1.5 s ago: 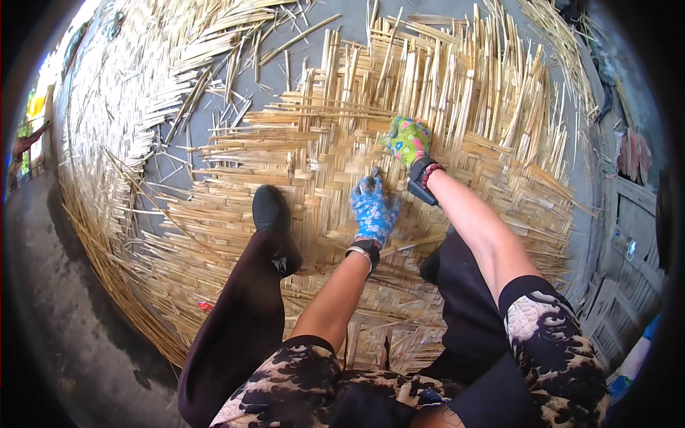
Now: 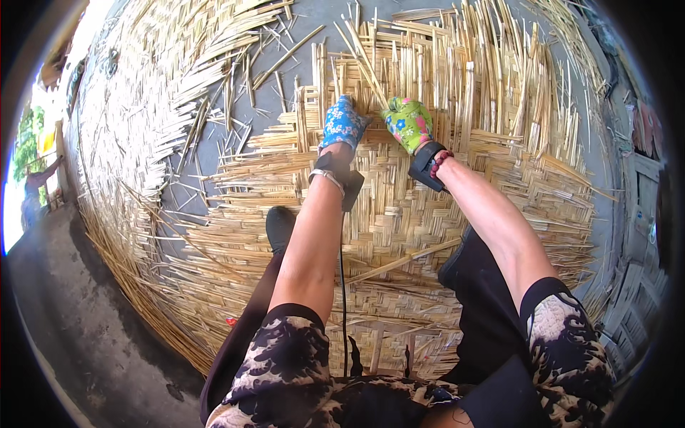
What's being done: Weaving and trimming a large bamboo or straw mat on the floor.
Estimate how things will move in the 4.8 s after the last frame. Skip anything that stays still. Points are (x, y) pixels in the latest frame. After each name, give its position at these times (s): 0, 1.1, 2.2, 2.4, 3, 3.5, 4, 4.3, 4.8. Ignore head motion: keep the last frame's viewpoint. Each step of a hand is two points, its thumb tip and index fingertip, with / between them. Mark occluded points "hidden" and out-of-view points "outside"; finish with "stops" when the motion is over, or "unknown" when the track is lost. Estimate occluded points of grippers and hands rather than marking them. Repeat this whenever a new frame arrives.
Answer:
left hand: (370, 119)/(354, 108) (339, 118)/(337, 111) (349, 97)/(346, 93) (326, 103)/(324, 95) (289, 112)/(286, 112) (294, 123)/(291, 124) (365, 137)/(370, 109) (378, 152)/(376, 112) (382, 152)/(378, 115)
right hand: (386, 112)/(390, 114) (385, 117)/(377, 106) (357, 98)/(357, 97) (368, 96)/(361, 92) (373, 105)/(365, 98) (340, 144)/(340, 123) (393, 147)/(405, 108) (394, 150)/(412, 117) (452, 152)/(472, 122)

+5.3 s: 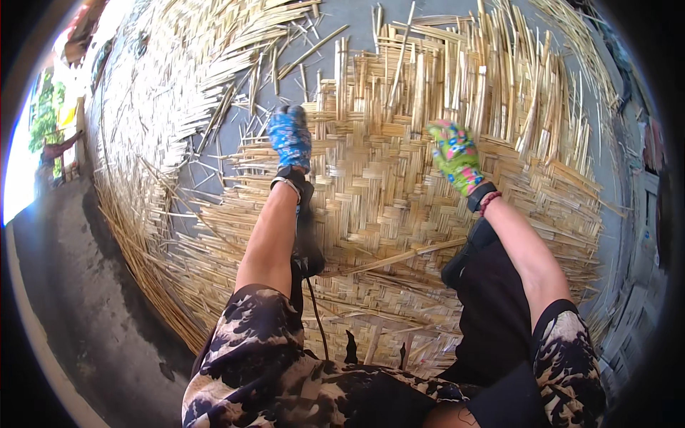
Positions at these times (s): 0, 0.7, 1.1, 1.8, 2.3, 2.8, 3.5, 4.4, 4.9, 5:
wide flat reed strip: (401, 257) (401, 257) (401, 257) (445, 223) (574, 338) (417, 426) outside outside (107, 296) (136, 245)
narrow reed strip: hidden hidden hidden hidden hidden hidden hidden (601, 225) (609, 221) (585, 241)
left hand: (303, 118)/(300, 111) (346, 148)/(356, 119) (344, 142)/(358, 112) (386, 241)/(383, 233) (485, 306)/(478, 285) (449, 371)/(444, 336) outside/(414, 413) outside (69, 266)/(68, 266) (84, 193)/(85, 173)
right hand: (434, 154)/(431, 125) (399, 162)/(395, 125) (395, 155)/(391, 122) (504, 235)/(504, 226) (570, 269)/(551, 248) (458, 305)/(452, 277) (433, 311)/(413, 274) (557, 289)/(547, 291) (622, 217)/(615, 212) (600, 236)/(597, 210)

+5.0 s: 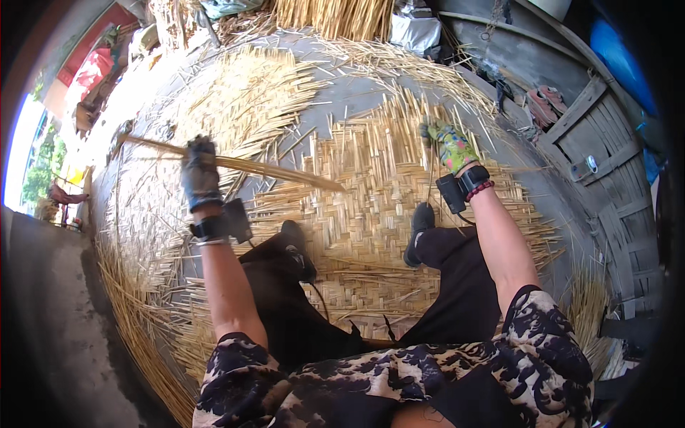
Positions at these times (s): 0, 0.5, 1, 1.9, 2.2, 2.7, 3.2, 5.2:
orange-handled scissors: hidden hidden hidden hidden (483, 255) (446, 262) (454, 254) (383, 253)
wide flat reed strip: (230, 163) (281, 168) (228, 181) hidden hidden hidden hidden hidden
narrow reed strip: (429, 139) (360, 172) (319, 185) (325, 138) (320, 139) (391, 138) (364, 108) (293, 124)
left hand: (192, 147)/(196, 140) (249, 138)/(251, 132) (220, 146)/(189, 146) (324, 134)/(326, 130) (304, 127)/(306, 124) (359, 153)/(359, 153) (347, 112)/(347, 115) (307, 177)/(307, 176)
right hand: (429, 129)/(423, 125) (369, 173)/(364, 167) (342, 193)/(337, 183) (399, 163)/(387, 144) (535, 218)/(522, 189) (449, 268)/(450, 264) (461, 253)/(461, 249) (378, 245)/(378, 247)

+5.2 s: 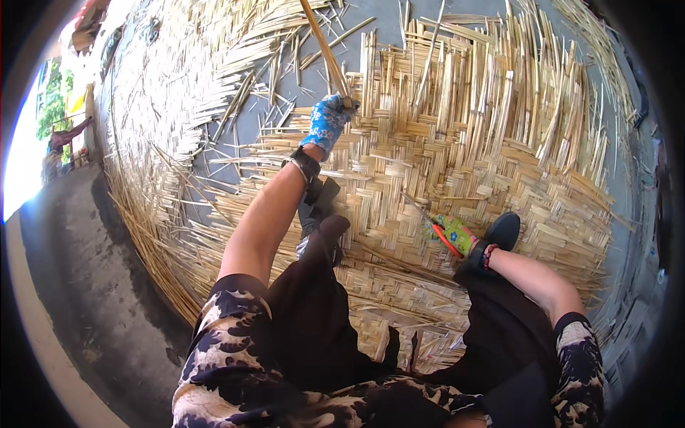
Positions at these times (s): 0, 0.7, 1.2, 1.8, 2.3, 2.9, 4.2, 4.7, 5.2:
orange-handled scissors: (437, 228) (440, 230) (443, 232) (432, 195) (420, 169) (443, 177) (450, 170) (450, 150) (424, 136)
wide flat reed strip: hidden hidden hidden (328, 185) (379, 137) (414, 165) (416, 156) stops
narrow reed strip: (324, 48) (355, 55) (356, 39) stops
left hand: (355, 109)/(356, 105) (364, 113)/(355, 110) (345, 123)/(338, 120) (372, 185)/(378, 190) (387, 212)/(388, 212) (411, 203)/(420, 188) (397, 114)/(399, 98) (410, 117)/(404, 111) (399, 124)/(402, 117)
right hand: (435, 229)/(434, 228) (457, 238)/(452, 239) (437, 230)/(433, 225) (447, 191)/(426, 197) (409, 185)/(400, 173) (434, 191)/(431, 180) (448, 180)/(452, 155) (457, 158)/(457, 137) (429, 142)/(430, 129)

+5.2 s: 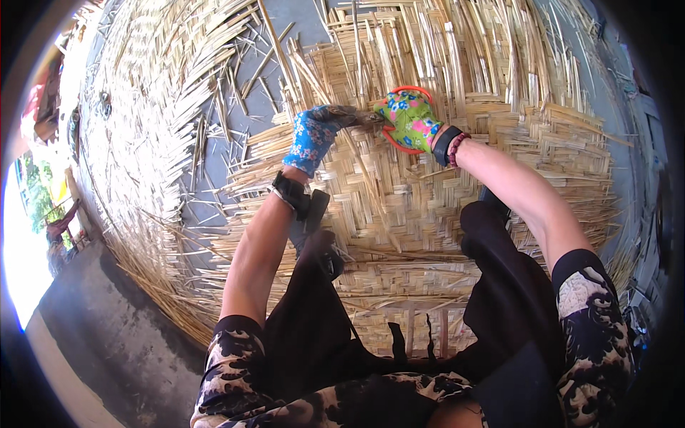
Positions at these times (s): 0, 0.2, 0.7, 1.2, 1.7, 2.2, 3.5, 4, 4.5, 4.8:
orange-handled scissors: (385, 120) (382, 118) (382, 116) (384, 117) (380, 124) (407, 165) (424, 182) (404, 184) (417, 205) (428, 202)
wide flat reed strip: (361, 163) (361, 163) (339, 166) (327, 164) (317, 163) (308, 161) (302, 162) (383, 147) (340, 100) (275, 86)
left hand: (349, 119)/(351, 111) (336, 102)/(330, 94) (315, 107)/(309, 102) (354, 98)/(337, 74) (346, 88)/(343, 87) (326, 152)/(315, 151) (344, 144)/(342, 144) (380, 167)/(375, 167) (374, 133)/(372, 126) (345, 113)/(341, 104)
right hand: (389, 125)/(385, 112) (387, 124)/(382, 111) (389, 124)/(381, 108) (389, 121)/(385, 111) (382, 127)/(383, 125) (421, 146)/(401, 154) (428, 166)/(410, 163) (415, 189)/(410, 176) (421, 208)/(417, 198) (434, 205)/(429, 195)

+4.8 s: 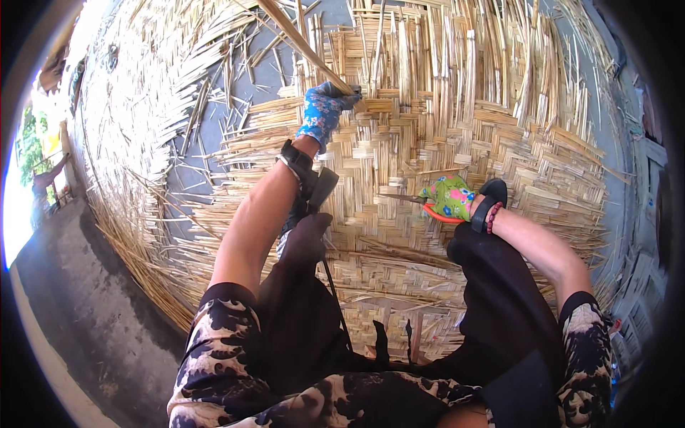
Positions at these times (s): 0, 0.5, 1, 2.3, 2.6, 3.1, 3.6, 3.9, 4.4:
orange-handled scissors: (424, 202) (426, 199) (426, 200) (417, 169) (409, 160) (406, 160) (400, 164) (407, 163) (462, 150)
wide flat reed strip: (305, 48) (343, 44) (356, 44) (364, 35) (365, 37) (371, 39) (369, 36) (381, 36) hidden
right hand: (430, 206)/(426, 196) (433, 203)/(428, 192) (437, 210)/(435, 201) (421, 164)/(410, 170) (400, 144)/(390, 152) (399, 149)/(388, 156) (391, 155)/(381, 157) (398, 152)/(387, 156) (470, 151)/(456, 147)

